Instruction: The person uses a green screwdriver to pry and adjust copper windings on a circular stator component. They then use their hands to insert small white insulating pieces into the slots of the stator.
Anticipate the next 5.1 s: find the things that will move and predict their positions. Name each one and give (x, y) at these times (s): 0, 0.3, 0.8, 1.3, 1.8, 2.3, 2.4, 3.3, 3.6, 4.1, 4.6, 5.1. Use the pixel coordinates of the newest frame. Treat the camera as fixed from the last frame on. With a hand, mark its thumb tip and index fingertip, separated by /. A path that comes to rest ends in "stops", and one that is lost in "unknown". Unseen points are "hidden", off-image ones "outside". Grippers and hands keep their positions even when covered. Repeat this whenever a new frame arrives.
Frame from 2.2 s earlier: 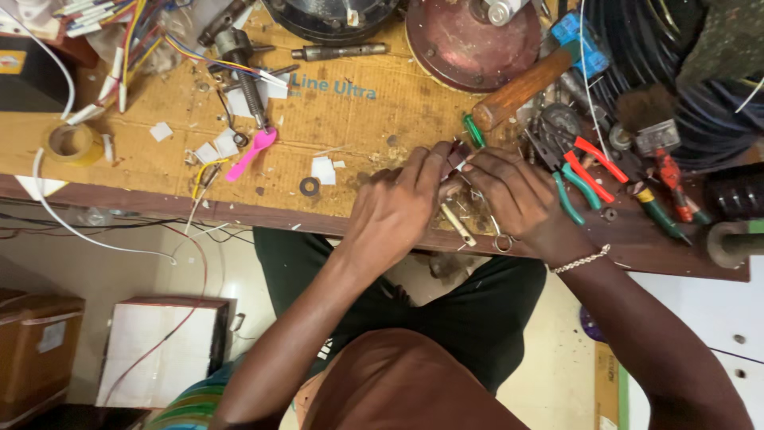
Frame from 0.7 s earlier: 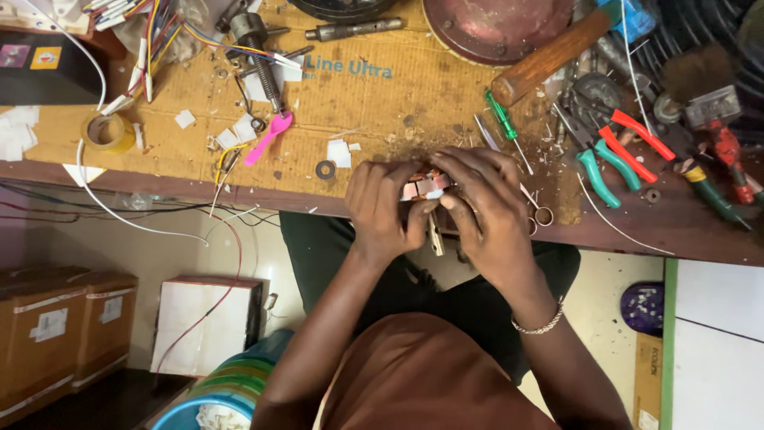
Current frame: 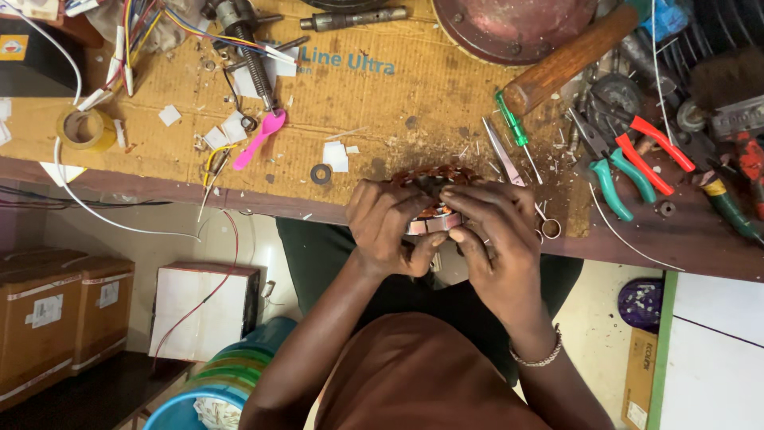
copper-wound stator with shaft: (433, 205) (435, 205) (443, 199) (455, 175) (462, 173) (453, 176) (452, 175) (455, 171) (453, 166) (466, 173) (467, 177) (460, 195)
green screwdriver: (517, 131) (517, 131) (517, 131) (540, 131) (610, 163) (537, 157) (529, 165) (536, 176) (542, 179) (567, 192) (540, 214) (567, 225)
left hand: (446, 228)/(424, 196) (442, 237)/(434, 205) (454, 221)/(429, 180) (436, 190)/(438, 133) (446, 188)/(454, 149) (453, 189)/(458, 149) (455, 187)/(458, 149) (454, 184)/(458, 145) (457, 179)/(458, 143) (470, 189)/(471, 151) (469, 190)/(470, 156) (456, 211)/(465, 169)
right hand: (447, 226)/(450, 194) (452, 235)/(457, 195) (486, 207)/(480, 169) (531, 156)/(545, 115) (556, 175)/(585, 142) (505, 165)/(556, 131) (494, 170)/(536, 144) (496, 178)/(517, 163) (499, 175)/(519, 166) (518, 181)/(543, 174) (500, 195)/(518, 185) (519, 209)/(545, 200)

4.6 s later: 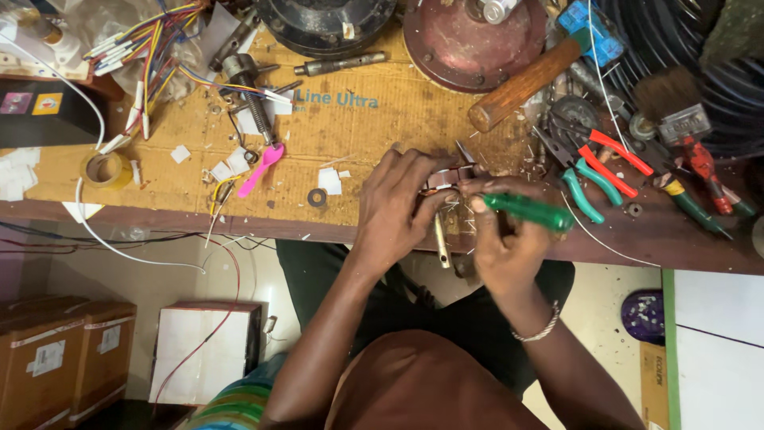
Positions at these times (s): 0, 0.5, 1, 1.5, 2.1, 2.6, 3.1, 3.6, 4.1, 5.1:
copper-wound stator with shaft: (446, 180) (441, 198) (444, 208) (442, 207) (444, 208) (445, 204) (422, 201) (416, 194) (419, 195) (415, 202)
green screwdriver: (511, 207) (537, 216) (544, 228) (532, 239) (534, 228) (524, 228) (537, 186) (508, 182) (494, 204) (500, 220)
left hand: (450, 193)/(447, 162) (440, 213)/(444, 173) (451, 236)/(460, 207) (455, 243)/(463, 214) (460, 240)/(468, 208) (452, 240)/(466, 202) (418, 218)/(420, 183) (423, 210)/(425, 172) (424, 214)/(428, 173) (420, 216)/(419, 182)
right hand: (476, 193)/(490, 183) (495, 206)/(517, 197) (503, 222)/(531, 209) (493, 233)/(510, 222) (496, 225)/(511, 212) (491, 226)/(495, 209) (502, 191)/(518, 177) (468, 191)/(481, 177) (452, 208)/(465, 194) (459, 219)/(474, 210)

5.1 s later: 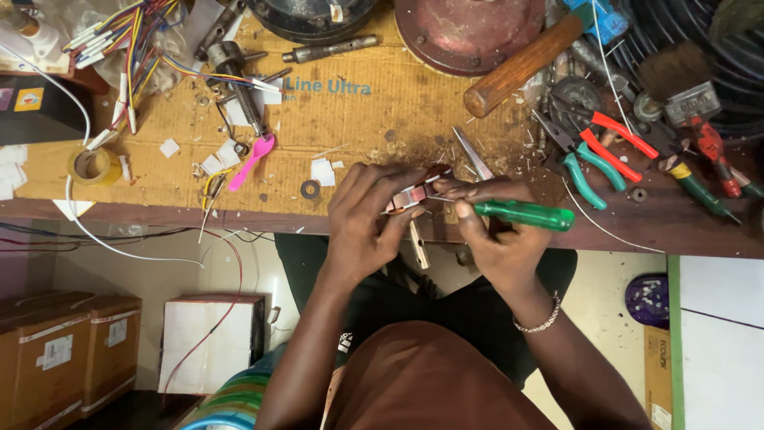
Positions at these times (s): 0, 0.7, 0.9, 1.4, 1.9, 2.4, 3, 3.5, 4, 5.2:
green screwdriver: (504, 210) (522, 201) (524, 199) (504, 201) (504, 189) (529, 168) (536, 160) (500, 191) (494, 217) (525, 211)
left hand: (418, 207)/(416, 171) (417, 233)/(430, 192) (418, 234)/(431, 192) (422, 238)/(432, 197) (424, 234)/(430, 198) (400, 209)/(396, 168) (408, 196)/(399, 165) (415, 206)/(409, 161) (416, 201)/(421, 162) (415, 227)/(430, 199)
right hand: (460, 207)/(476, 199) (479, 207)/(498, 198) (477, 207)/(496, 196) (465, 214)/(469, 199) (457, 205)/(462, 189) (500, 171)/(506, 160) (503, 165)/(510, 155) (454, 188)/(471, 177) (443, 201)/(459, 193) (479, 214)/(497, 203)

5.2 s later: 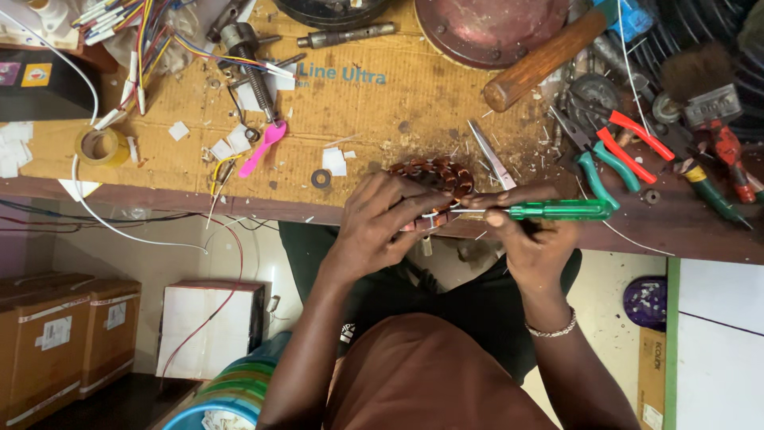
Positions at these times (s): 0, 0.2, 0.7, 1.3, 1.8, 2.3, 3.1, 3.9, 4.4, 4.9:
copper-wound stator with shaft: (432, 190) (431, 190) (434, 189) (436, 190) (435, 196) (435, 197) (408, 189) (419, 168) stops
green screwdriver: (535, 210) (528, 221) (522, 221) (523, 218) (507, 236) (491, 259) (599, 169) (533, 207) (509, 182) (496, 167)
left hand: (425, 223)/(442, 194) (432, 229)/(446, 198) (431, 230)/(451, 198) (427, 233)/(448, 202) (434, 235)/(445, 208) (432, 237)/(444, 208) (398, 206)/(390, 181) (401, 194)/(413, 158) (423, 201)/(424, 160) (422, 198)/(427, 163)
right hand: (489, 212)/(508, 201) (483, 220)/(500, 209) (477, 213)/(483, 205) (475, 216)/(483, 205) (467, 223)/(474, 217) (459, 230)/(461, 226) (552, 178)/(566, 168) (487, 197)/(499, 193) (460, 178)/(473, 168) (449, 176)/(457, 159)

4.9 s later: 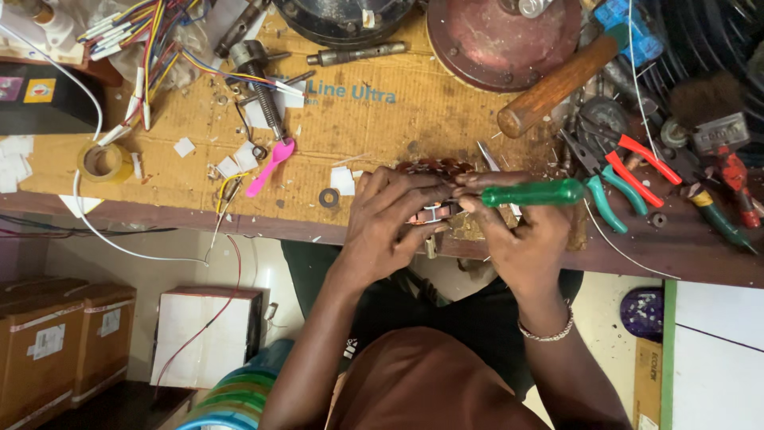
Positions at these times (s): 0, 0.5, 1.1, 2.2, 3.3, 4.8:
green screwdriver: (516, 195) (521, 182) (522, 244) (507, 241) (549, 240) (520, 256)
left hand: (440, 223)/(446, 190) (441, 225)/(445, 187) (436, 225)/(447, 187) (436, 224)/(443, 189) (419, 215)/(435, 185) (446, 217)/(457, 183)
right hand: (467, 201)/(477, 186) (466, 192)/(476, 177) (473, 229)/(491, 222) (464, 226)/(485, 222) (507, 226)/(519, 222) (475, 223)/(492, 221)

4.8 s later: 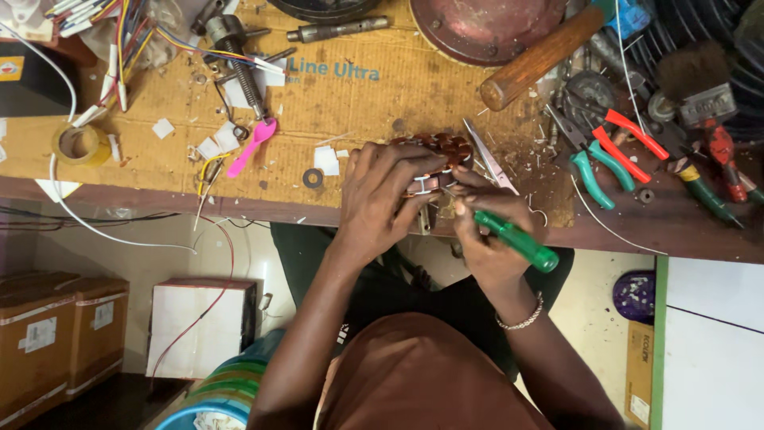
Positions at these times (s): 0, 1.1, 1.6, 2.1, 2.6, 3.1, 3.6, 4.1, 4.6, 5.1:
green screwdriver: (504, 232) (499, 199) (516, 172) (593, 188) (524, 205) (514, 209) (503, 208) (511, 200) (508, 208) (524, 190)
left hand: (429, 194)/(439, 158) (432, 196)/(437, 160) (436, 203)/(444, 165) (421, 204)/(435, 169) (402, 192)/(411, 160) (423, 202)/(424, 161) (427, 194)/(431, 157) (421, 196)/(429, 159) (421, 194)/(430, 155) (430, 203)/(429, 160)
right hand: (459, 200)/(476, 197) (461, 186)/(465, 179) (461, 174)/(478, 168) (550, 176)/(552, 179) (475, 196)/(489, 190) (468, 198)/(482, 191) (458, 194)/(470, 196) (463, 189)/(470, 195) (464, 186)/(472, 187) (480, 180)/(485, 178)

